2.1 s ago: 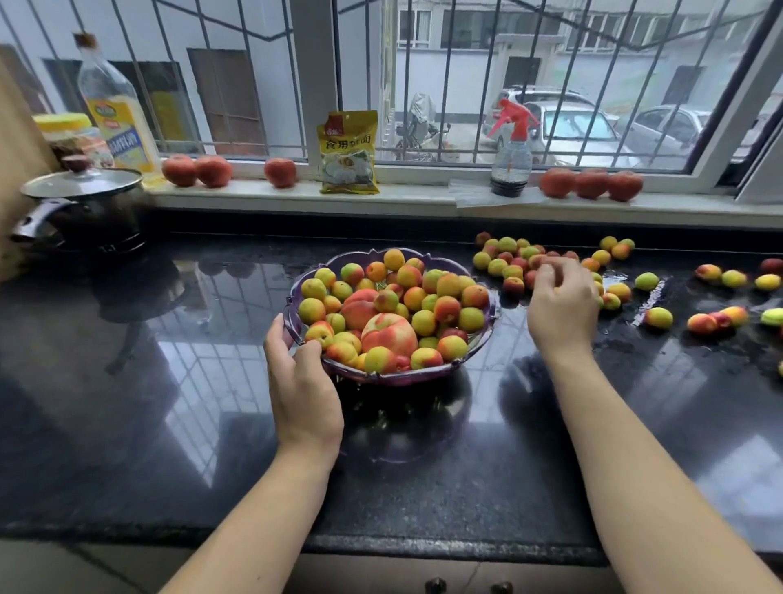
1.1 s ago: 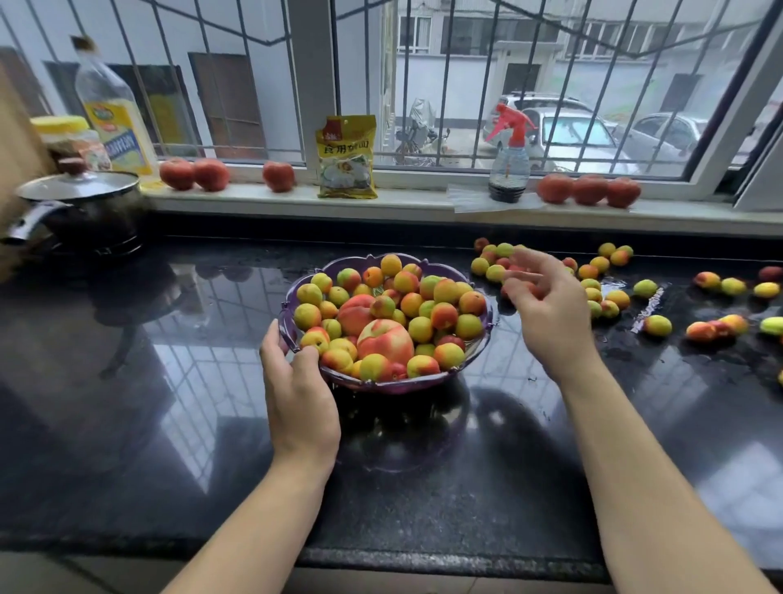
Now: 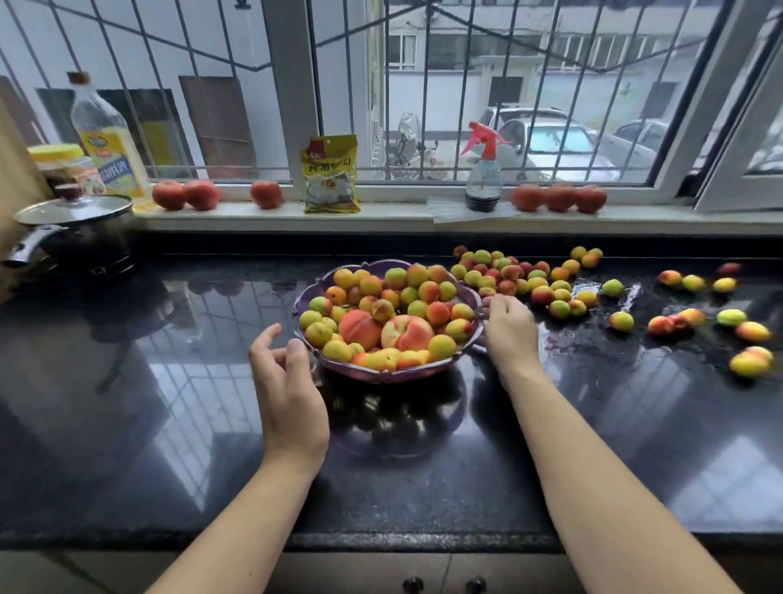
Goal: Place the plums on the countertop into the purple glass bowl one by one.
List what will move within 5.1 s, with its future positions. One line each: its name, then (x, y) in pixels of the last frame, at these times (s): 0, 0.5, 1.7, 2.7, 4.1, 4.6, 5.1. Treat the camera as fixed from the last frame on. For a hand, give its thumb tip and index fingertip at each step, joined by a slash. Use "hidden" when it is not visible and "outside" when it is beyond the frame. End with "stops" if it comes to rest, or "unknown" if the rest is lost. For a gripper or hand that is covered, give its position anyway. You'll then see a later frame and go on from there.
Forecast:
purple glass bowl: (389, 325) (390, 324) (365, 323) stops
orange-red plum: hidden hidden (502, 290) (448, 272) (415, 283) stops
left hand: (288, 342)/(278, 324) (289, 299)/(291, 292) (300, 308)/(294, 294) (301, 309)/(300, 291) (267, 308)/(272, 297) (268, 311)/(273, 298) (272, 314)/(272, 297)
right hand: (497, 296)/(480, 302) (487, 289)/(495, 282) (496, 306)/(492, 292) (442, 272)/(446, 258) (477, 289)/(481, 282) (410, 297)/(423, 301) (501, 303)/(501, 284)

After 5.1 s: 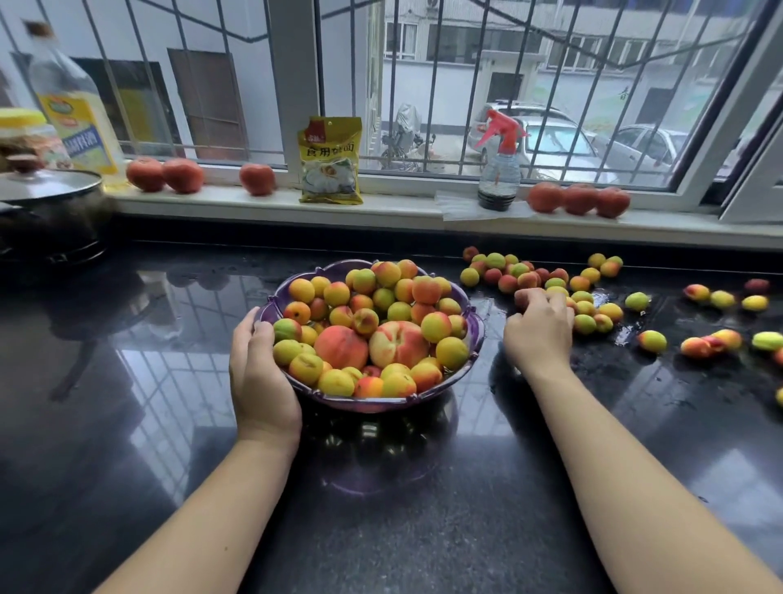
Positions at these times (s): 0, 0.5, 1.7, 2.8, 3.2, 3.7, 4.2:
red and orange plum: hidden (531, 306) (456, 301) stops
orange plum with dark spot: hidden hidden (507, 298) (464, 326) stops
yellow-orange plum: (470, 277) (470, 277) (470, 277) (470, 277) (470, 277) (475, 282) (446, 305)
right hand: (522, 316)/(521, 294) (513, 321)/(515, 300) (501, 315)/(508, 281) (518, 265)/(508, 283) (480, 305)/(479, 275) (472, 287)/(477, 274) (441, 303)/(440, 290)

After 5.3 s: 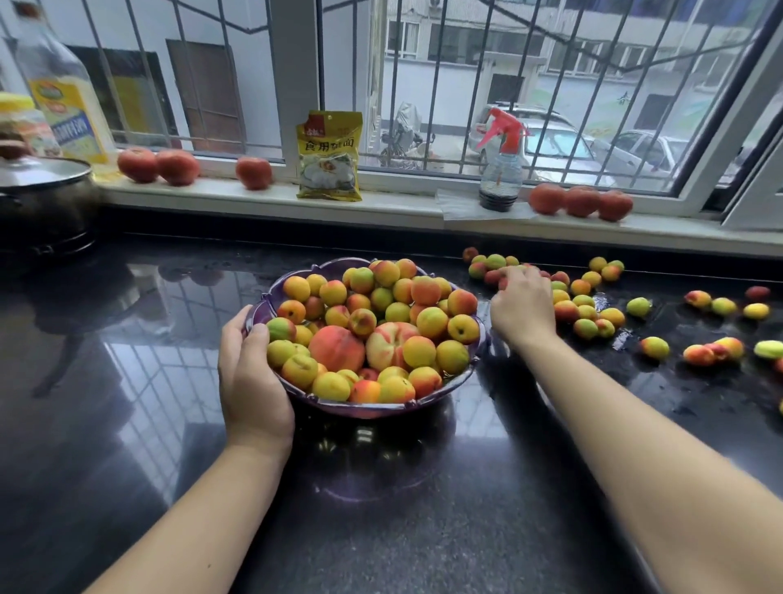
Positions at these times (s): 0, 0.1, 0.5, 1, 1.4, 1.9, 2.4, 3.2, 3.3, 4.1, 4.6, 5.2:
large yellow-green and red plum: hidden hidden (525, 277) (447, 330) (449, 317) stops
green and red plum: hidden hidden hidden hidden hidden (484, 265) (501, 265) (473, 319) stops
small yellow-green plum: hidden hidden hidden hidden hidden hidden hidden (513, 291) (513, 292) (459, 301) hidden hidden
left hand: (255, 325)/(258, 303) (257, 323)/(262, 302) (256, 321)/(257, 300) (258, 321)/(257, 301) (257, 323)/(258, 301) (257, 327)/(261, 303) (259, 325)/(257, 302) (257, 323)/(256, 301) (256, 325)/(258, 302) (259, 321)/(245, 297) (244, 335)/(256, 314) (255, 337)/(268, 318)
right hand: (506, 295)/(503, 280) (502, 286)/(511, 276) (507, 287)/(513, 270) (433, 328)/(439, 312) (519, 307)/(508, 304) (476, 287)/(467, 263) (483, 249)/(485, 252) (528, 312)/(522, 292) (513, 311)/(508, 283) (454, 302)/(456, 287) (491, 307)/(478, 300) (511, 333)/(493, 321)

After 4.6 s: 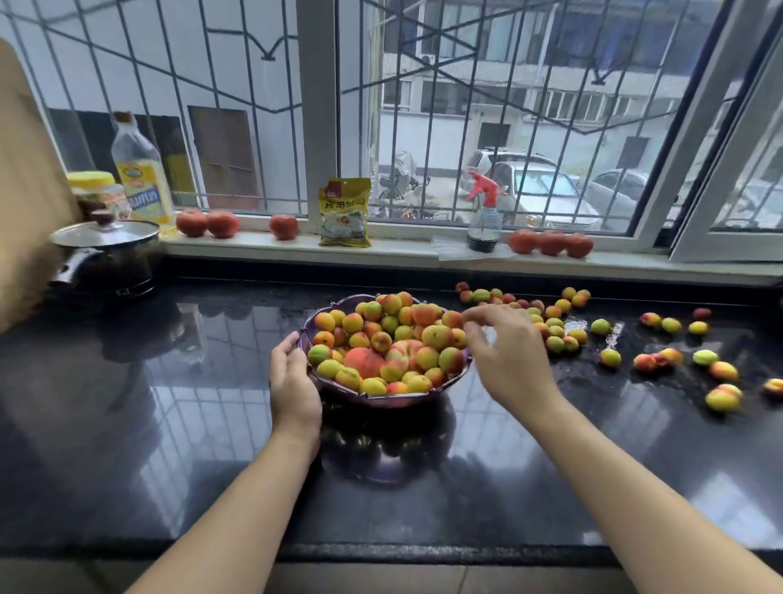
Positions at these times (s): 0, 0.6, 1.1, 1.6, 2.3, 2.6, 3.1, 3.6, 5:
red and yellow plum: hidden hidden (517, 308) (447, 339) (444, 347) stops
olive-green plum: hidden hidden hidden hidden hidden (555, 335) (518, 333) (456, 329) (456, 329)
right hand: (472, 323)/(463, 318) (492, 346)/(478, 338) (519, 318)/(519, 314) (444, 345)/(443, 330) (530, 346)/(548, 322) (551, 348)/(559, 334) (533, 314)/(548, 307) (522, 318)/(519, 309) (479, 308)/(472, 304)

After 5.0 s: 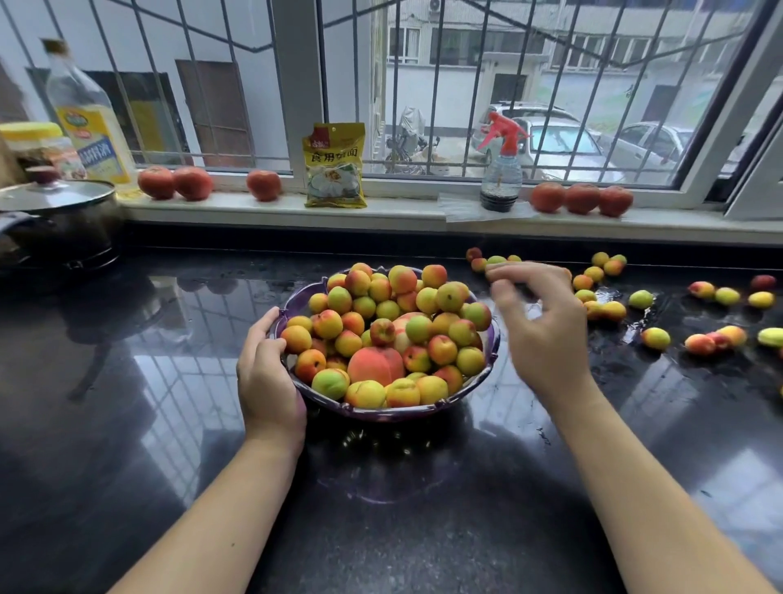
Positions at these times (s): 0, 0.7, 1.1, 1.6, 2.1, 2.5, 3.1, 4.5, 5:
purple glass bowl: (385, 347) (385, 347) (398, 352) (398, 352) (401, 347) stops
large red plum: hidden (578, 318) (507, 295) (444, 353) stops
yellow-green blushed plum: hidden hidden hidden hidden hidden (585, 310) (486, 336) (479, 326) (476, 346)
left hand: (279, 345)/(283, 307) (280, 343)/(286, 307) (277, 335)/(290, 323) (284, 334)/(281, 295) (282, 317)/(288, 289) (288, 314)/(302, 291) (287, 319)/(303, 296) stops
right hand: (498, 281)/(489, 277) (565, 327)/(570, 304) (502, 287)/(503, 279) (532, 279)/(518, 289) (553, 309)/(548, 292) (578, 324)/(580, 313) (487, 320)/(479, 308) (473, 330)/(465, 304) (551, 307)/(559, 284)

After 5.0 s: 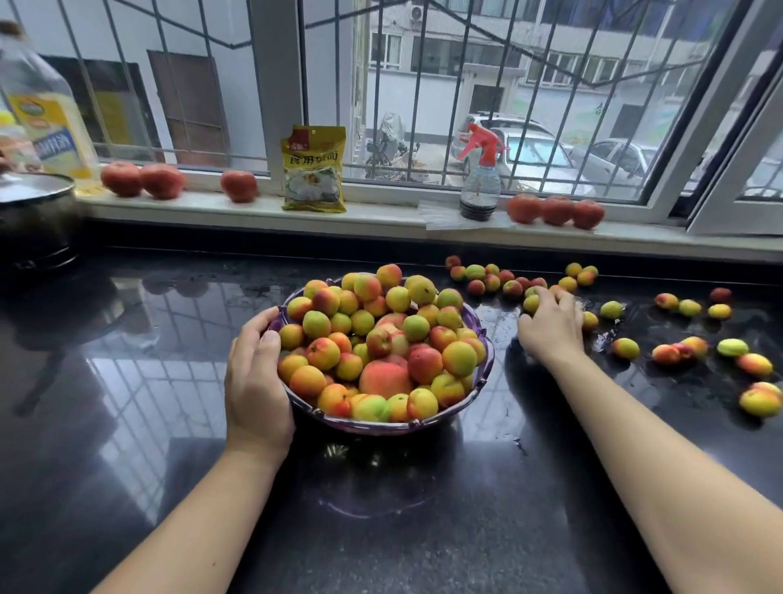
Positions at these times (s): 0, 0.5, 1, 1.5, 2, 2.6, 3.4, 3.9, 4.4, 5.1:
yellow and orange plum: hidden (538, 300) (432, 325) (403, 338) stops
dark red plum: hidden (476, 288) (476, 288) (476, 288) (477, 286) (468, 323) (482, 327) stops
green and red plum: hidden hidden hidden (478, 273) (478, 273) (478, 273) (480, 274) (459, 273) (433, 330) (433, 330)
right hand: (527, 316)/(535, 294) (527, 313)/(529, 303) (419, 321)/(414, 313) (519, 310)/(510, 302) (478, 292)/(479, 278) (479, 321)/(475, 317) (470, 285)/(462, 269) (453, 262)/(446, 265) (473, 313)/(466, 316) (499, 296)/(488, 288)

